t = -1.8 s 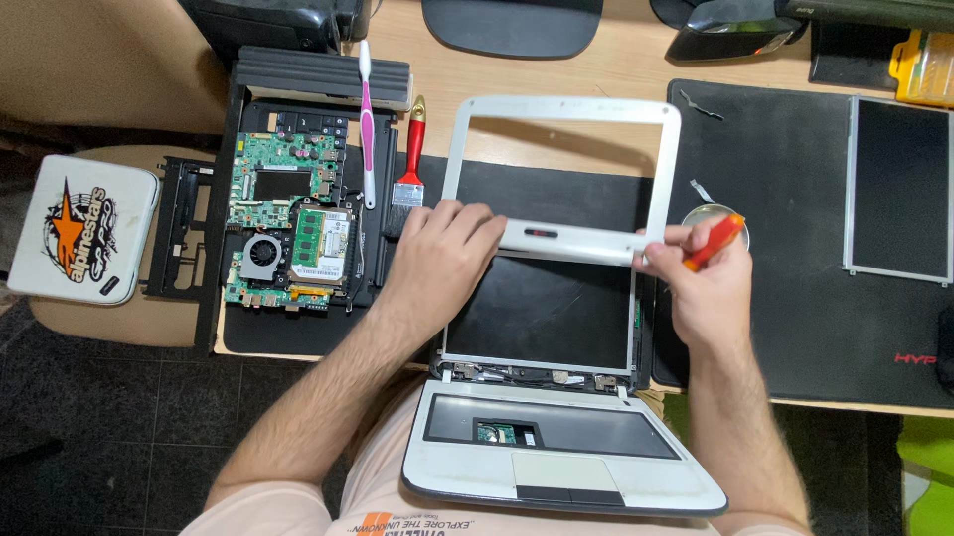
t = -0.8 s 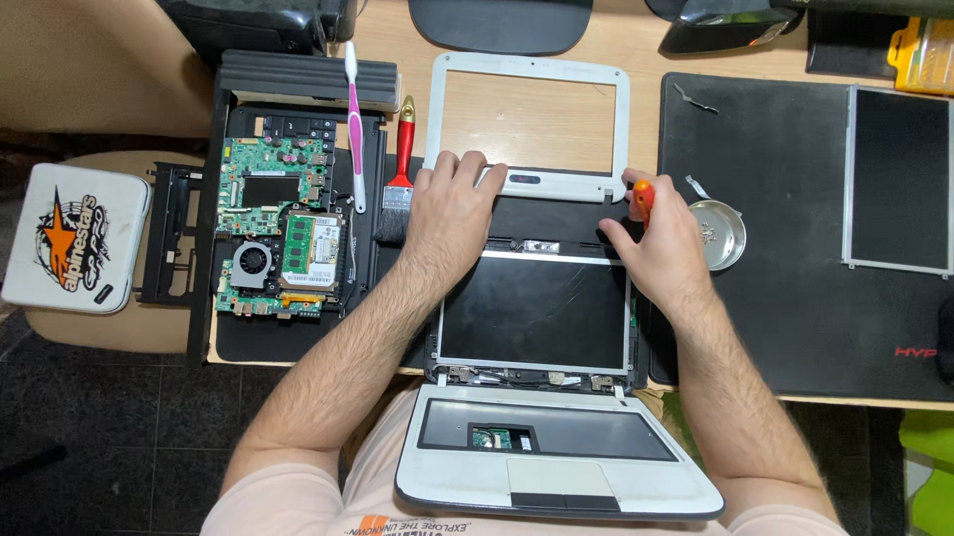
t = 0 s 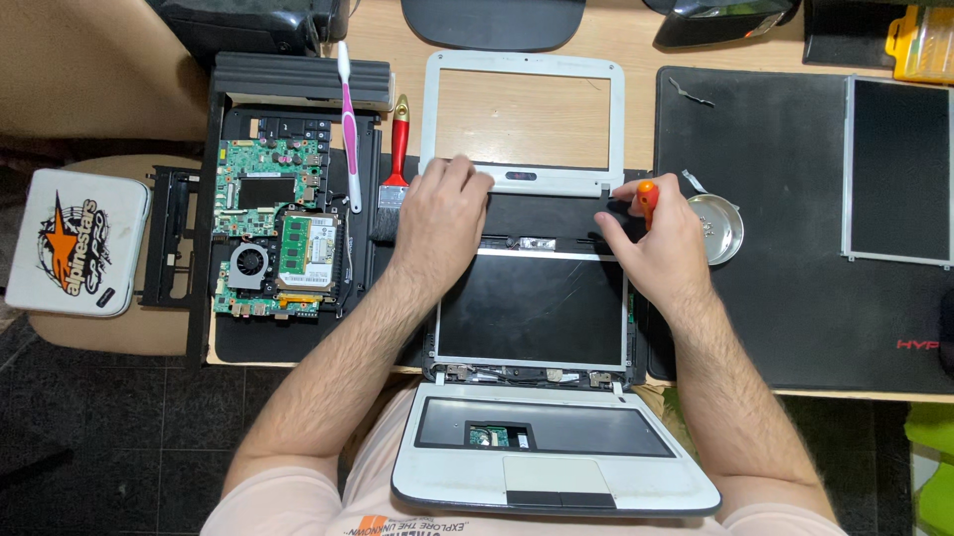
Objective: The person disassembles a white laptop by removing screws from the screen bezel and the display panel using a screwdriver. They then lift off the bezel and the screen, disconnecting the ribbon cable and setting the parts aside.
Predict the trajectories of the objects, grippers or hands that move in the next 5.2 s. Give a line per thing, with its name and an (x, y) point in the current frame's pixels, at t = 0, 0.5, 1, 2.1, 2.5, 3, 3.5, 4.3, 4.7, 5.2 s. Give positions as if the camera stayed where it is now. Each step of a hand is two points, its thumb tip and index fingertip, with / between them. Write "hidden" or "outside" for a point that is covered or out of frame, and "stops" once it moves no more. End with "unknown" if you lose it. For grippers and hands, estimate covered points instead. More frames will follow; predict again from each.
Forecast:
red and orange screwdriver: (647, 201) (639, 234) (667, 245) (672, 245) (658, 245) (658, 252) (665, 241) stops
left hand: (482, 195)/(488, 187) (439, 291)/(441, 283) (444, 268)/(458, 257) (450, 268)/(458, 259) stops
right hand: (606, 216)/(629, 196) (621, 236)/(635, 235) (651, 238)/(655, 234) (643, 239)/(662, 212) (639, 248)/(664, 232) (679, 240)/(667, 238) (684, 235)/(674, 209) (677, 237)/(680, 222) (685, 224)/(675, 214) (692, 227)/(663, 194)

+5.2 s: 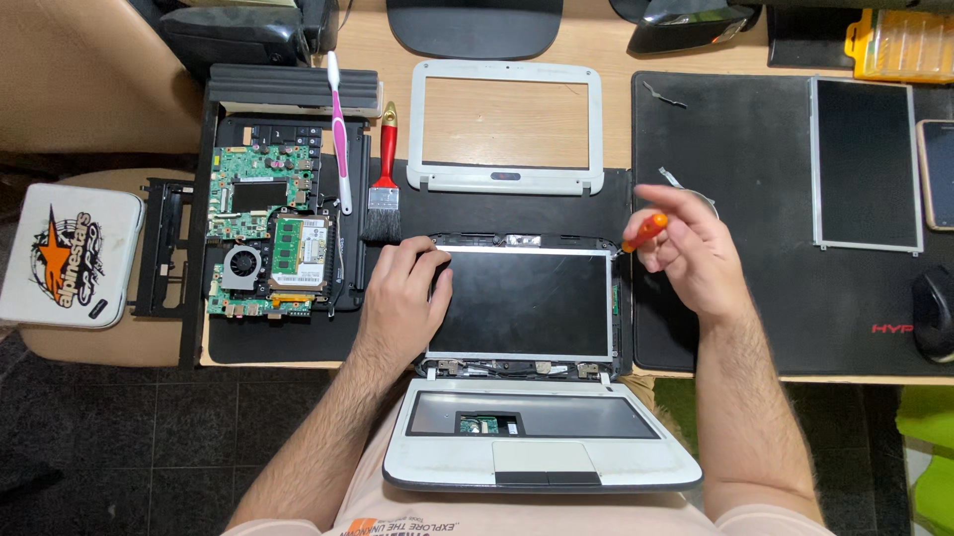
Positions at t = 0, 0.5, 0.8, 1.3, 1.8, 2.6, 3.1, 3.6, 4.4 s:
red and orange screwdriver: (644, 234) (644, 233) (649, 231) (702, 206) (742, 190) (455, 309) (433, 320) (432, 347) (413, 348)
left hand: (445, 269)/(445, 260) (444, 269)/(446, 260) (445, 269)/(446, 260) (445, 269)/(448, 260) (445, 270)/(445, 258) (410, 299)/(427, 280) (406, 298)/(425, 287) (411, 299)/(425, 288) (424, 306)/(430, 292)
right hand: (670, 222)/(643, 191) (639, 234)/(648, 211) (628, 242)/(646, 210) (706, 198)/(712, 179) (718, 185)/(737, 187) (447, 339)/(442, 304) (427, 331)/(424, 306) (418, 363)/(416, 343) (417, 348)/(397, 356)

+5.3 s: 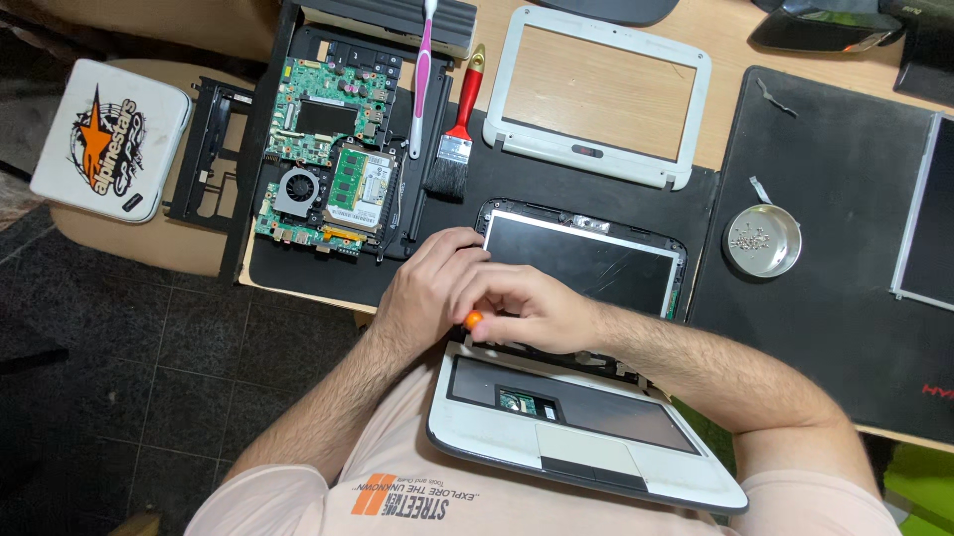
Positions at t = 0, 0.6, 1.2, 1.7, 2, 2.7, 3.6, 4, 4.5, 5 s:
red and orange screwdriver: (473, 320) (479, 315) (470, 310) (472, 319) (468, 294) (468, 292) (471, 304) (467, 301) (475, 288) (520, 274)
left hand: (482, 276)/(484, 255) (477, 269)/(482, 256) (485, 282)/(487, 259) (478, 279)/(484, 255) (472, 272)/(485, 256) (480, 273)/(485, 255) (479, 270)/(483, 257) (486, 275)/(484, 255) (479, 275)/(481, 255) (467, 258)/(485, 254)
right hand: (469, 331)/(454, 316) (467, 341)/(461, 310) (472, 319)/(445, 304) (461, 344)/(454, 307) (478, 291)/(445, 285) (482, 289)/(447, 287) (473, 312)/(456, 296) (479, 303)/(454, 297) (474, 296)/(455, 279) (522, 272)/(507, 255)

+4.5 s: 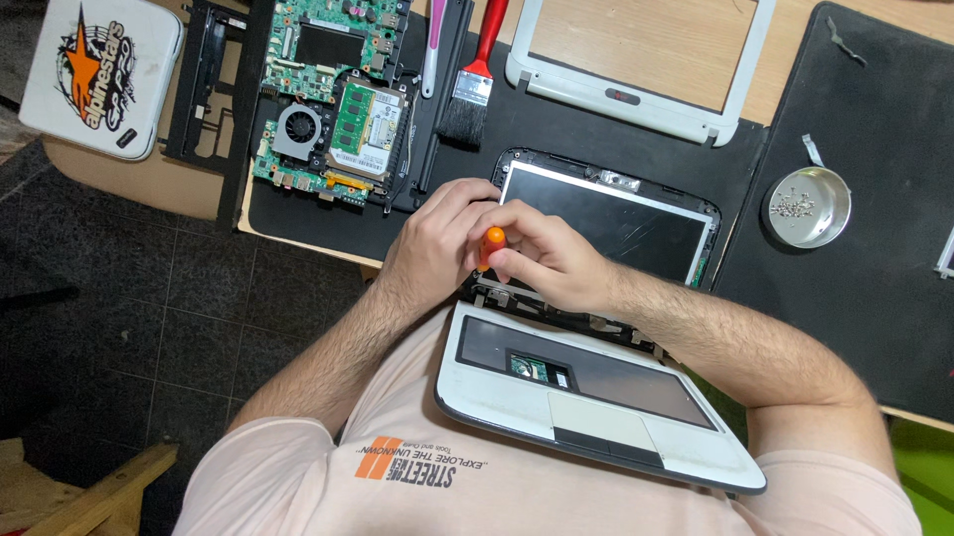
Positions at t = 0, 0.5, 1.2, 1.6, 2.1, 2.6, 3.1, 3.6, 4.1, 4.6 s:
red and orange screwdriver: (490, 247) (541, 234) (932, 210) (932, 206) (688, 182) (538, 123) (528, 134) (518, 144) stops
left hand: (494, 233)/(497, 210) (482, 214)/(502, 210) (479, 216)/(503, 209) (479, 216)/(503, 209) (482, 215)/(515, 207) stops
right hand: (489, 256)/(469, 236) (543, 233)/(527, 213) (886, 192)/(928, 201) (899, 192)/(924, 203) (644, 196)/(650, 181) (514, 140)/(533, 118) (508, 158)/(522, 134) (504, 145)/(495, 117) (513, 146)/(491, 140) (525, 131)/(500, 115)

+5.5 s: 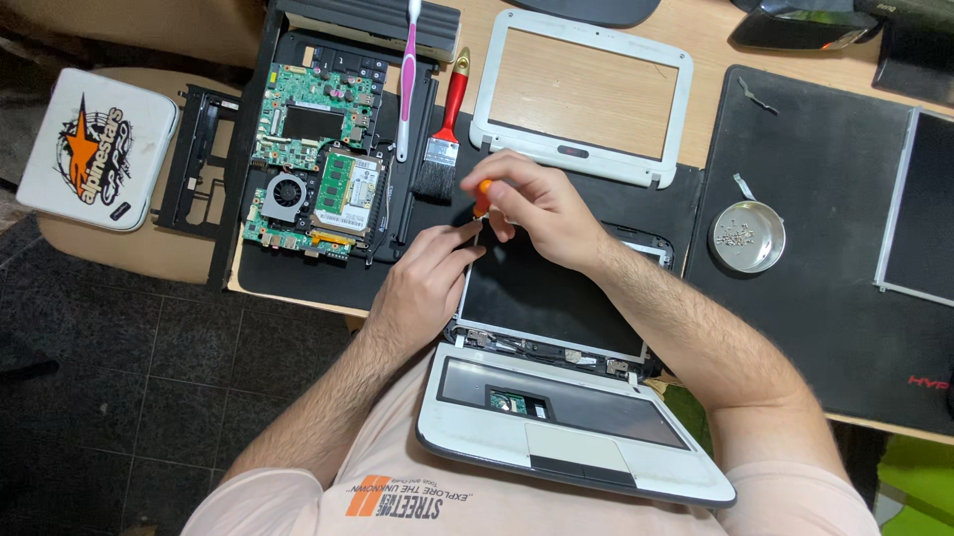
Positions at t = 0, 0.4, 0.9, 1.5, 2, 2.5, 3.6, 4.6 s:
red and orange screwdriver: (483, 198) (485, 197) (482, 198) (487, 195) (493, 187) (496, 176) (508, 177) (843, 267)
right hand: (492, 185)/(471, 186) (495, 181)/(469, 173) (486, 190)/(468, 187) (485, 190)/(473, 180) (484, 192)/(477, 158) (504, 171)/(477, 135) (519, 170)/(491, 148) (808, 244)/(816, 251)

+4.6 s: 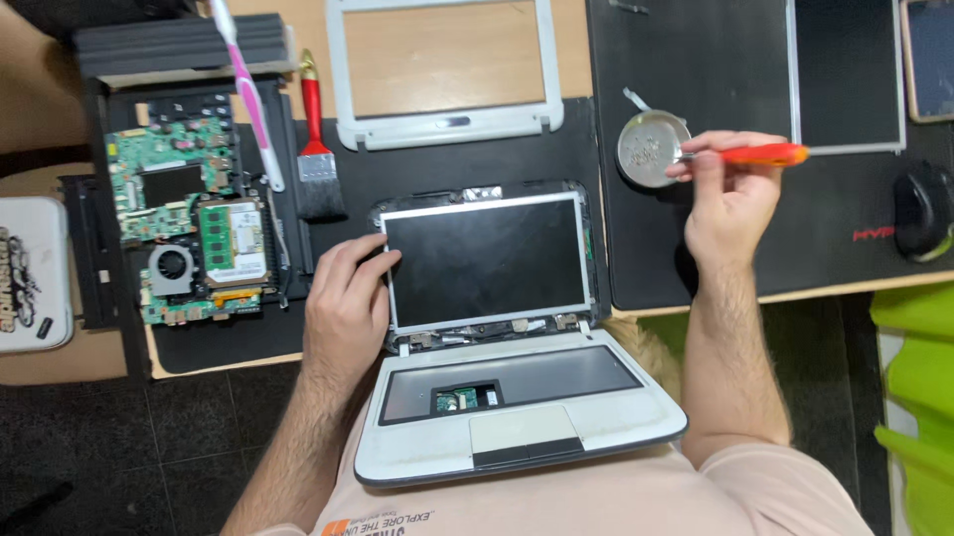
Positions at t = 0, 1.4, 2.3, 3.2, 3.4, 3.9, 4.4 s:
red and orange screwdriver: (745, 155) (621, 305) (636, 302) (632, 307) (632, 301) stops
right hand: (706, 142)/(716, 147) (630, 313)/(610, 301) (650, 313)/(643, 294) (668, 306)/(636, 297) (660, 304)/(636, 297) (656, 309)/(632, 278) (656, 301)/(629, 297)

